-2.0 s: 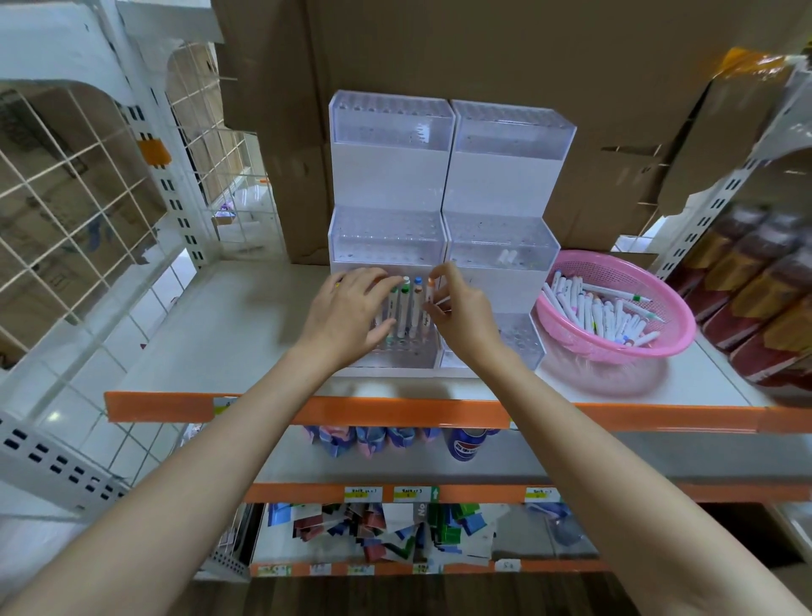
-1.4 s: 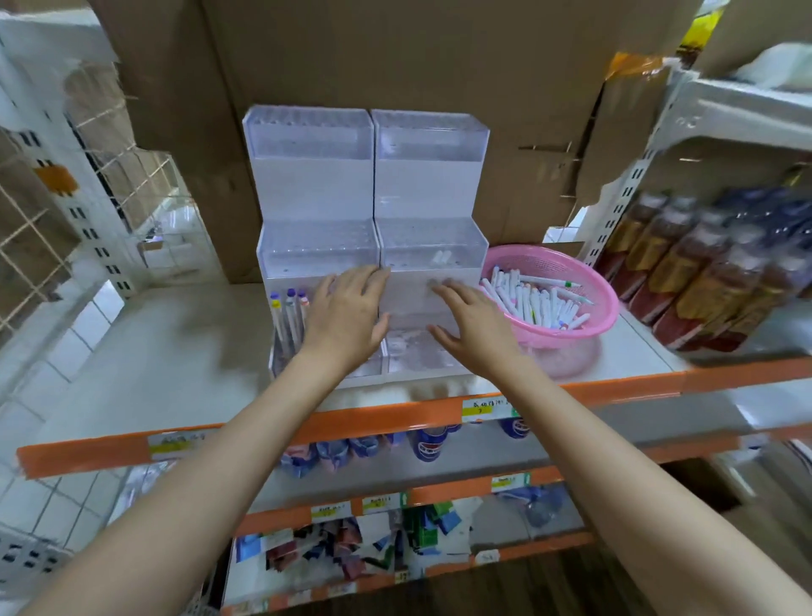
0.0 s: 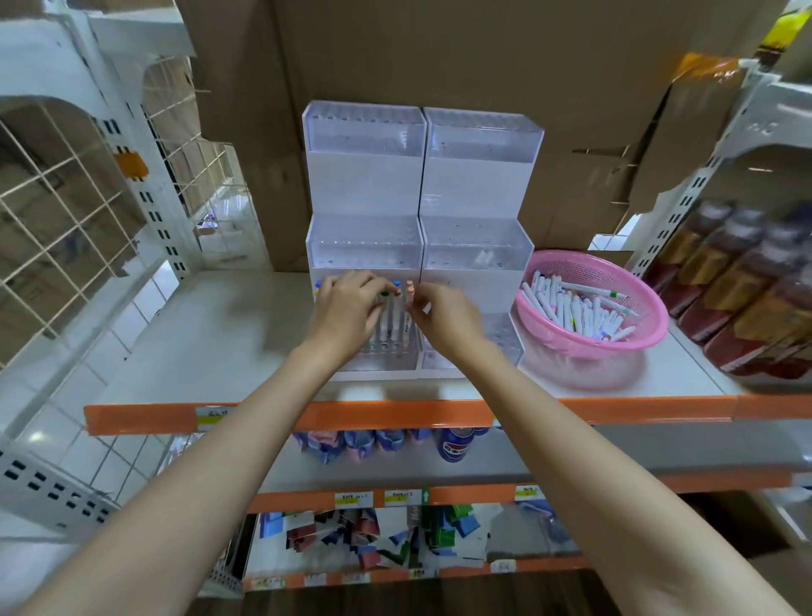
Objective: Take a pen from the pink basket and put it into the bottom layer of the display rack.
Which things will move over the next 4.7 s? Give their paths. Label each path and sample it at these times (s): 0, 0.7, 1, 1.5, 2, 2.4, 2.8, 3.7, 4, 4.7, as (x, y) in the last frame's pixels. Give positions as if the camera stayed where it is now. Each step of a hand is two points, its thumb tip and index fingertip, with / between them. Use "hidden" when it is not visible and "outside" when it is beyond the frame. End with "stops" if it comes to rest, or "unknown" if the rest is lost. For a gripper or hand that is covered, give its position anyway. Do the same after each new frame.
white pen with lilac cap: hidden hidden hidden hidden hidden (561, 272) (575, 269) (318, 286) (306, 287) (314, 308)
white pen with white cap: hidden hidden hidden hidden hidden (580, 284) (587, 263) (355, 284) (337, 287) (333, 298)
left hand: (378, 304)/(389, 291) (527, 303)/(517, 290) (571, 305)/(572, 296) (557, 303)/(544, 305) (562, 307)/(556, 295) (568, 279)/(564, 261) (584, 274)/(593, 237) (325, 289)/(316, 259) (313, 288)/(302, 258) (315, 310)/(317, 284)
right hand: (415, 298)/(415, 306) (563, 313)/(554, 288) (603, 318)/(592, 291) (570, 309)/(580, 316) (561, 307)/(582, 316) (578, 282)/(578, 288) (591, 254)/(593, 238) (350, 282)/(352, 259) (332, 283)/(339, 261) (329, 291)/(335, 271)

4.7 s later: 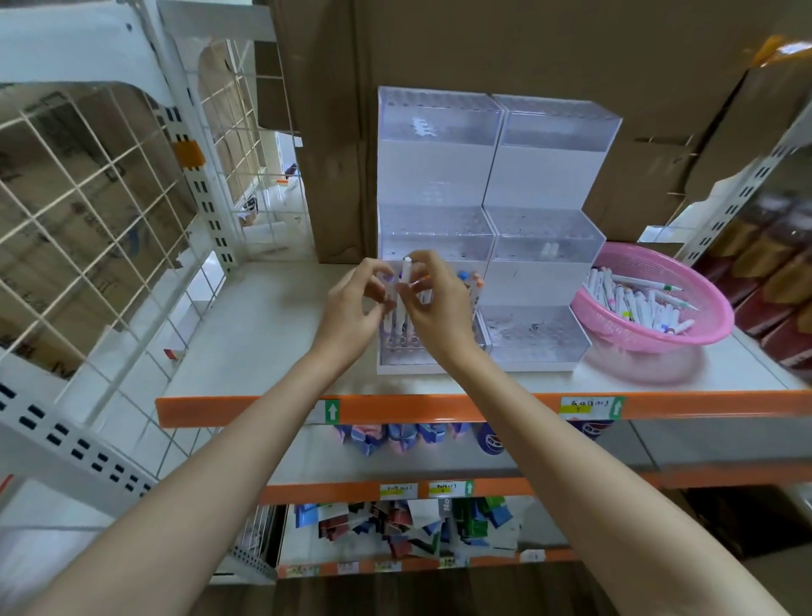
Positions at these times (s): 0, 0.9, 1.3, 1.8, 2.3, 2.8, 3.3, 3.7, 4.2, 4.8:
white pen with lilac cap: (384, 301) (388, 319) stops
white pen with white cap: (403, 291) (403, 298) (400, 313) (400, 320) stops
left hand: (386, 303)/(392, 277) (381, 314)/(383, 281) (376, 324)/(384, 278) (373, 325)/(383, 279) (381, 314)/(386, 274) (452, 319)/(456, 276) (618, 323)/(609, 293) (644, 307)/(629, 289) (629, 301)/(601, 292) (630, 308)/(620, 282)
right hand: (401, 284)/(408, 263) (402, 293)/(406, 273) (403, 307)/(402, 281) (402, 311)/(402, 288) (409, 311)/(412, 283) (480, 318)/(487, 279) (630, 308)/(635, 284) (661, 303)/(654, 288) (638, 299)/(638, 301) (639, 299)/(642, 286)

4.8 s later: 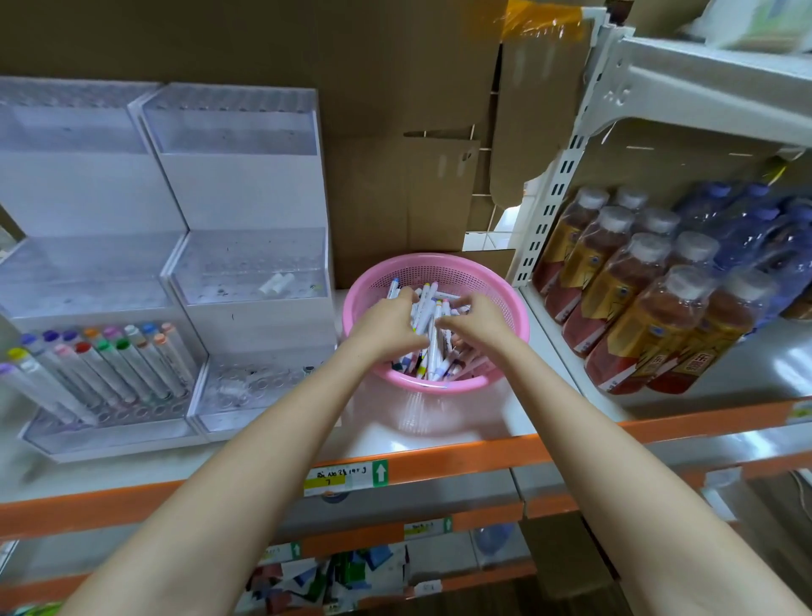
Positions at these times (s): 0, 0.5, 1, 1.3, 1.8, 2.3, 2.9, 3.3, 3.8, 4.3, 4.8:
white pen with blue cap: hidden (417, 298) (405, 285) (327, 282) (118, 345) (23, 361) (39, 361) (37, 361) (54, 373) (75, 387) (79, 390)
white pen with pink cap: hidden (451, 299) (418, 288) (367, 279) (184, 331) (89, 357) (71, 353) (69, 351) (76, 350) (75, 368) (82, 371)
left hand: (421, 338)/(417, 305) (415, 310)/(413, 296) (410, 297)/(413, 244) (334, 295)/(325, 234) (124, 348)/(91, 285) (18, 363)/outside (21, 351)/(4, 311) (22, 350)/(5, 306) (40, 366)/(30, 327) (58, 382)/(48, 360) (50, 371)/(52, 350)
right hand: (438, 324)/(447, 307) (449, 301)/(452, 289) (415, 288)/(409, 266) (362, 286)/(361, 266) (167, 332)/(174, 307) (74, 355)/(75, 339) (52, 354)/(41, 303) (53, 352)/(37, 302) (62, 354)/(45, 304) (61, 360)/(52, 317) (68, 363)/(57, 327)

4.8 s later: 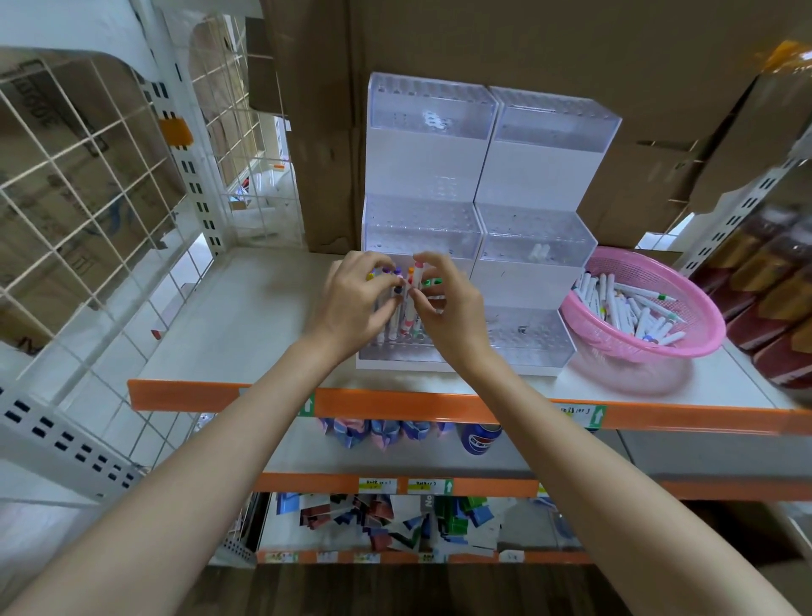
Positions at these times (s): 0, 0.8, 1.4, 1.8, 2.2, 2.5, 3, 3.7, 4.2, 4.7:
white pen with pink cap: (414, 298) (408, 310) stops
white pen with pale green cap: hidden hidden hidden hidden hidden hidden hidden hidden (617, 288) (636, 270)
white pen with lavender-grey cap: hidden hidden hidden hidden hidden hidden hidden hidden (641, 292) (650, 265)
left hand: (393, 295)/(395, 279) (384, 301)/(394, 276) (384, 305)/(392, 276) (449, 286)/(447, 268) (587, 324)/(581, 300) (660, 327)/(654, 299) (617, 311)/(598, 297) (629, 319)/(605, 308) (615, 294)/(609, 290) (641, 275)/(649, 238)
right hand: (412, 290)/(415, 262) (408, 300)/(411, 280) (408, 301)/(411, 279) (452, 313)/(457, 266) (586, 320)/(590, 283) (659, 322)/(659, 288) (638, 317)/(635, 313) (642, 304)/(640, 304) (644, 298)/(649, 302) (645, 274)/(646, 261)

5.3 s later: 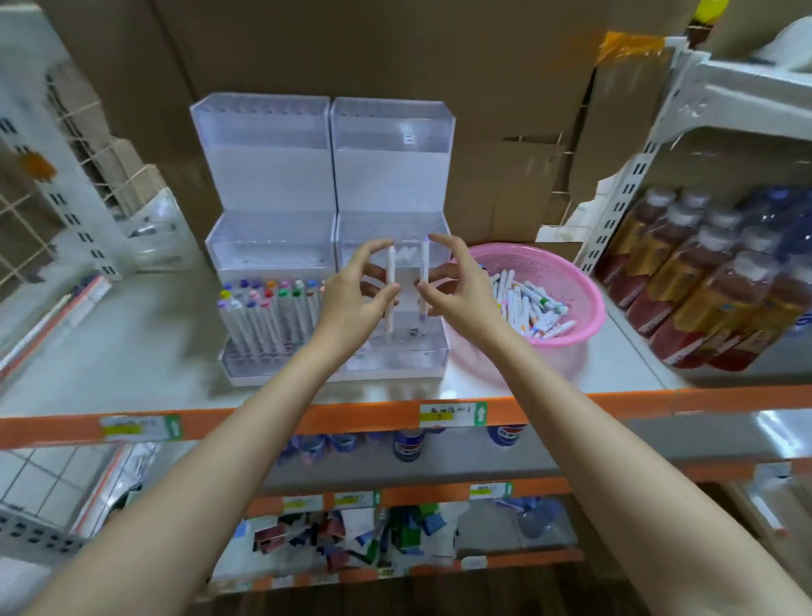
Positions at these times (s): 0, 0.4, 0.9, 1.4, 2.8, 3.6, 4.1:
white pen with pale green cap: (391, 288) (294, 287) (281, 289) (278, 303) (280, 321) (285, 329) (285, 329)
white pen with lavender-grey cap: (425, 279) (334, 288) (305, 286) (301, 294) (299, 295) (300, 307) (294, 318)
left hand: (400, 283)/(395, 240) (303, 284)/(293, 244) (282, 282)/(278, 253) (278, 286)/(272, 264) (278, 294)/(273, 288) (276, 323)/(275, 289) (253, 332)/(262, 293)
right hand: (419, 282)/(426, 237) (321, 291)/(328, 248) (294, 288)/(301, 251) (289, 290)/(296, 259) (286, 291)/(292, 262) (291, 300)/(294, 275) (292, 307)/(289, 287)

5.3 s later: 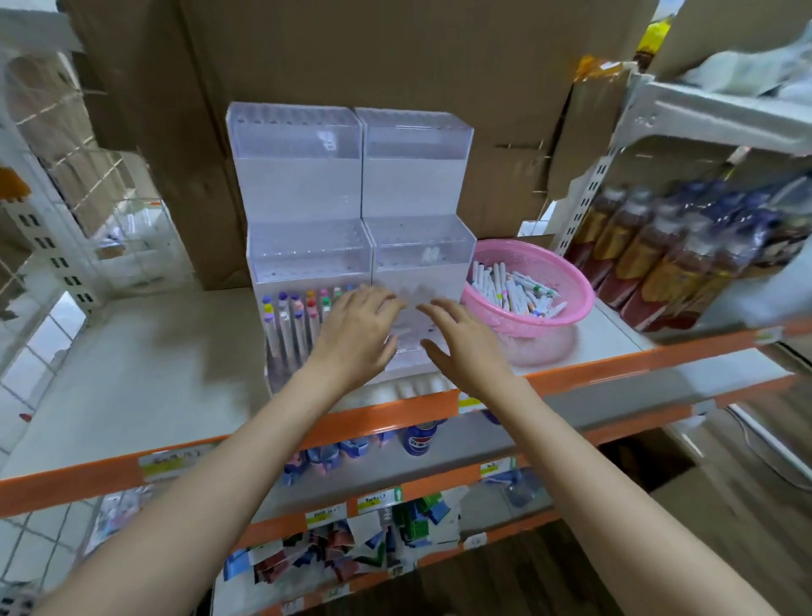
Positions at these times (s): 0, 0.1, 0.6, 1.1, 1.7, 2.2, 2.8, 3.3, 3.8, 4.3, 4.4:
white pen with teal cap: hidden hidden hidden hidden (498, 272) (516, 252) (420, 275) (340, 292) (348, 288) (355, 314) (354, 314)
white pen with brown cap: hidden hidden hidden hidden (524, 277) (534, 254) (446, 265) (378, 291) stops
left hand: (388, 340)/(393, 310) (421, 335)/(423, 309) (519, 294)/(512, 285) (486, 294)/(481, 283) (499, 282)/(492, 256) (518, 257)/(523, 220) (427, 274)/(428, 232) (348, 288)/(341, 248) (359, 287)/(347, 250) (363, 304)/(353, 280) (361, 304)/(352, 284)
right hand: (424, 340)/(422, 305) (451, 337)/(449, 301) (538, 288)/(533, 272) (508, 295)/(524, 300) (523, 281)/(537, 285) (529, 254)/(528, 240) (441, 256)/(444, 241) (369, 285)/(377, 267) (366, 284)/(378, 268) stops

